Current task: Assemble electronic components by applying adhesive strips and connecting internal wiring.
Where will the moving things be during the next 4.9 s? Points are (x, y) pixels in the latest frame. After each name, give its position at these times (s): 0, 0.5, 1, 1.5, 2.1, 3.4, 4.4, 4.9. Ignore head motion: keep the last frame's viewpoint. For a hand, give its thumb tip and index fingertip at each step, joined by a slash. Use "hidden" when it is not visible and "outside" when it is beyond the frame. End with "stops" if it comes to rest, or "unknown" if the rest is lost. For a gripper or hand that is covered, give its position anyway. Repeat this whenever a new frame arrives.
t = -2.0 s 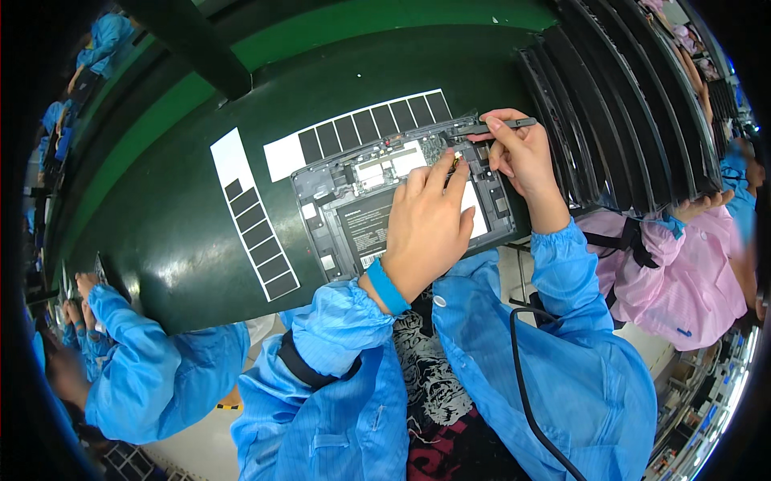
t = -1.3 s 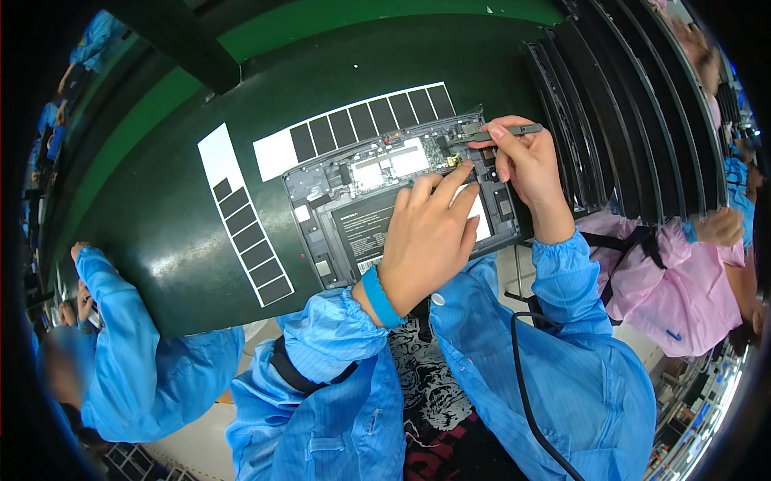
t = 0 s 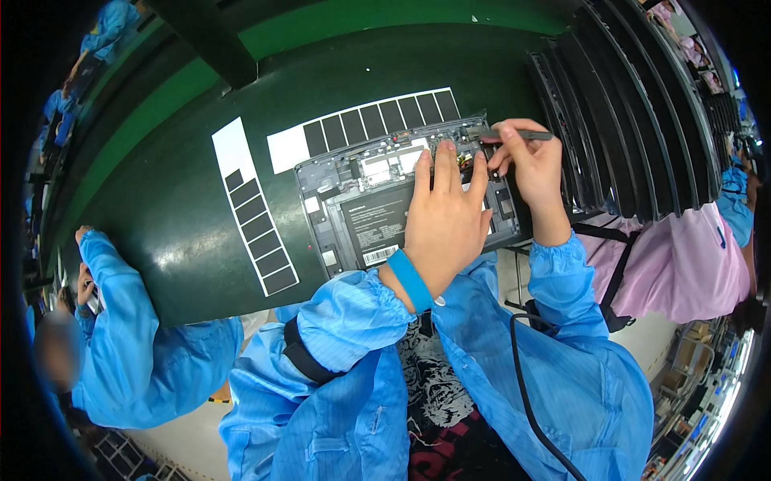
black tweezers: (513, 135) (536, 137) (531, 142) (527, 142) (392, 82) (360, 94) (369, 82) (453, 141)
black adhesive strip: hidden hidden hidden hidden hidden (304, 132) (318, 109) (376, 176)
left hand: (487, 211)/(482, 156) (432, 218)/(414, 149) (326, 226)/(310, 195) (322, 218)/(313, 184) (307, 163)/(307, 137) (330, 170)/(324, 137) (323, 161)/(319, 134) (350, 171)/(352, 173)
right hand: (506, 126)/(498, 126) (549, 130)/(528, 128) (533, 131)/(519, 131) (526, 130)/(513, 132) (375, 80)/(371, 88) (345, 94)/(344, 98) (353, 77)/(345, 73) (443, 127)/(425, 121)

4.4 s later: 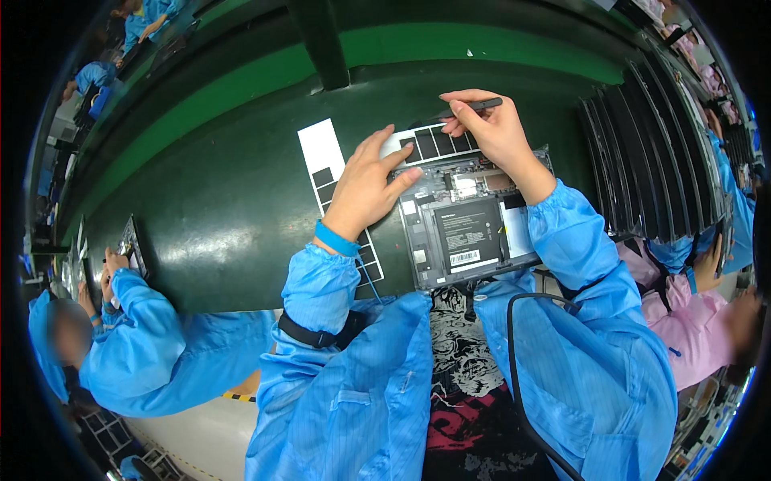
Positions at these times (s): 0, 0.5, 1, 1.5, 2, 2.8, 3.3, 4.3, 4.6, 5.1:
black tweezers: (464, 109) (532, 168) (541, 170) (524, 158) (525, 160) (523, 159) (544, 149) hidden hidden hidden
open laptop chassis with battery: (477, 219) (477, 219) (477, 219) (477, 219) (477, 219) (477, 219) (477, 219) (303, 197) (225, 188) (132, 250)
black adhesive strip: (417, 124) (470, 189) (490, 177) (486, 160) (488, 161) (487, 163) (487, 159) hidden hidden hidden
left hand: (413, 171)/(407, 147) (456, 181)/(449, 184) (478, 182)/(467, 188) (478, 163)/(460, 170) unknown
right hand: (453, 103)/(442, 98) (528, 156)/(511, 150) (534, 161)/(520, 154) (517, 154)/(508, 147) (515, 157)/(510, 156) (515, 155)/(510, 157) (535, 141)/(527, 143) (450, 203)/(445, 167) (255, 198)/(260, 177) (743, 171)/(744, 171)

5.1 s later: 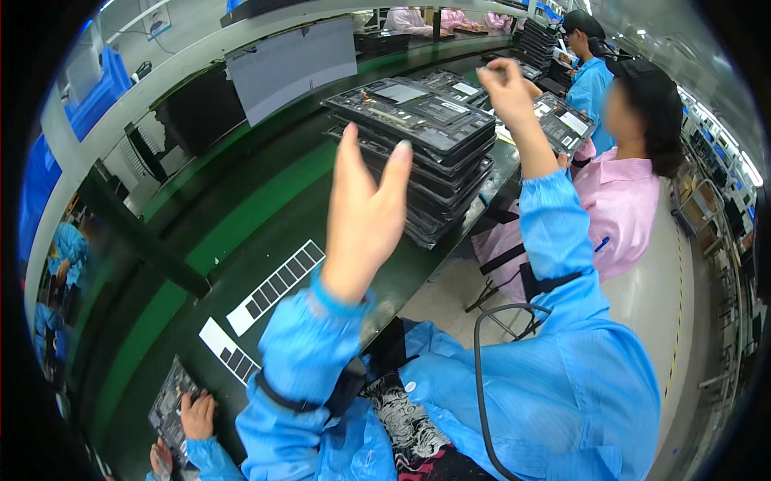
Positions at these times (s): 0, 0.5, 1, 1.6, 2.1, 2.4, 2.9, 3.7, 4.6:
black tweezers: hidden hidden hidden hidden (367, 237) (240, 320) (246, 328) (285, 288) (306, 289)
open laptop chassis with battery: (412, 111) (406, 98) (275, 283) (329, 322) (313, 330) stops
black adhesive strip: hidden hidden hidden (218, 351) (218, 351) (218, 351) (231, 359) (249, 335) (273, 323)
left hand: (393, 153)/(345, 132) (429, 123)/(370, 111) (188, 332)/(196, 280) (337, 371)/(274, 347) (277, 386)/(252, 362) (270, 379)/(249, 361) (275, 379)/(251, 357) (273, 382)/(249, 358) (306, 357)/(286, 336)
right hand: (473, 75)/(481, 70) (465, 97)/(462, 92) (395, 195)/(394, 183) (385, 270)/(385, 264) (357, 231)/(350, 236) (237, 324)/(240, 325) (241, 333)/(244, 335) (276, 290)/(275, 293) (299, 289)/(296, 288)

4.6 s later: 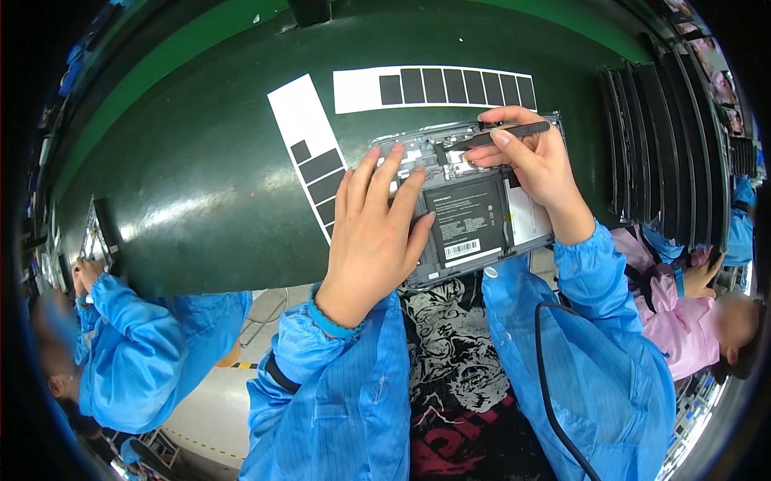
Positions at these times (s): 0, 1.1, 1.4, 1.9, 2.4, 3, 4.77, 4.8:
black tweezers: (501, 136) (502, 140) (514, 137) (361, 109) (341, 113) (523, 94) (568, 133) (569, 133)
black adhesive strip: (301, 152) (301, 152) (301, 152) (301, 152) (308, 150) (449, 95) (534, 138) (534, 138)
left hand: (423, 217)/(420, 170) (461, 216)/(440, 158) (463, 208)/(439, 151) (354, 193)/(331, 153) (358, 191)/(331, 147) (348, 193)/(324, 151) (527, 222)/(536, 188) (528, 222)/(537, 189)
right hand: (495, 129)/(482, 118) (493, 134)/(483, 132) (505, 125)/(492, 123) (351, 108)/(353, 108) (328, 115)/(325, 114) (514, 85)/(498, 76) (564, 128)/(566, 123) (564, 128)/(566, 123)

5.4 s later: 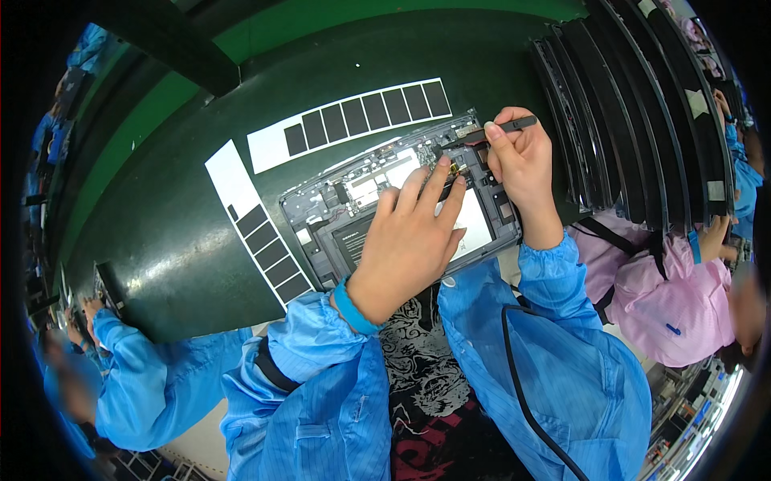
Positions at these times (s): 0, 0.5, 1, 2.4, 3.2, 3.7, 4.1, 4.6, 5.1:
black tweezers: (499, 130) (499, 134) (510, 128) (330, 94) (452, 126) (441, 127) stops
black adhesive strip: hidden hidden (291, 131) (295, 128) (388, 163) (392, 157) (394, 154) (397, 148) (398, 147)
left hand: (457, 231)/(461, 183) (457, 229)/(459, 178) (467, 223)/(462, 168) (332, 179)/(310, 140) (368, 165)/(360, 174) (376, 162)/(368, 172) (380, 159)/(369, 170) (382, 155)/(362, 169) (381, 158)/(351, 182)
right hand: (488, 125)/(493, 120) (489, 130)/(494, 122) (509, 118)/(490, 116) (319, 98)/(314, 92) (439, 119)/(425, 105) (427, 130)/(416, 116) (422, 131)/(421, 126) stops

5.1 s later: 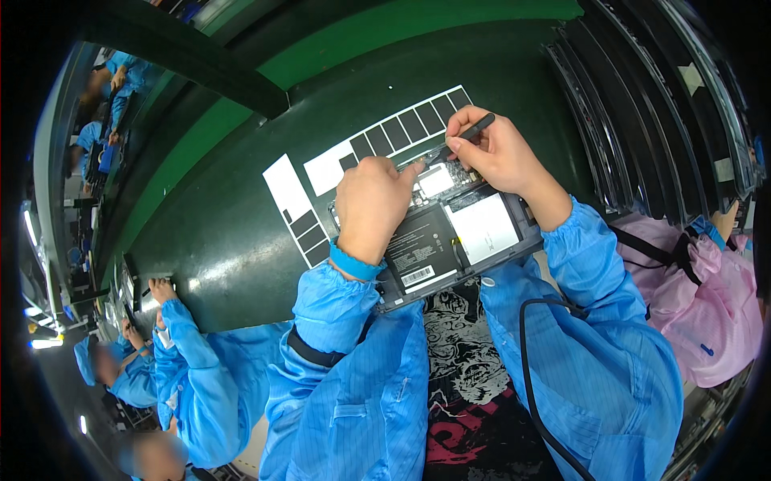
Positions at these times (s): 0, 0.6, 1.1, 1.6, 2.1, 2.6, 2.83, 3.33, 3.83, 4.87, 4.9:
black tweezers: (464, 137) (487, 118) (571, 159) (522, 193) hidden hidden hidden hidden hidden (467, 168) (430, 174)
open laptop chassis with battery: (432, 226) (432, 226) (432, 226) (348, 234) (219, 245) (159, 311) stops
open laptop chassis with battery: hidden hidden hidden (678, 60) (678, 60) (678, 60) (674, 50) (708, 57) (410, 257) (403, 235) (403, 235)
white backing sheet with black adhesive strips: (298, 213) (298, 213) (298, 213) (298, 213) (298, 213) (298, 213) (298, 213) (298, 213) (298, 213) (322, 243) (322, 243)
left hand: (417, 169)/(392, 191) (426, 169)/(388, 190) (356, 253)/(339, 230) (305, 286)/(254, 250) (198, 285)/(186, 278) (690, 154)/(601, 34) (735, 141)/(668, 51) unknown
right hand: (449, 143)/(451, 139) (477, 113)/(473, 114) (571, 154)/(554, 137) (499, 192)/(495, 160) (239, 241)/(226, 223) unknown

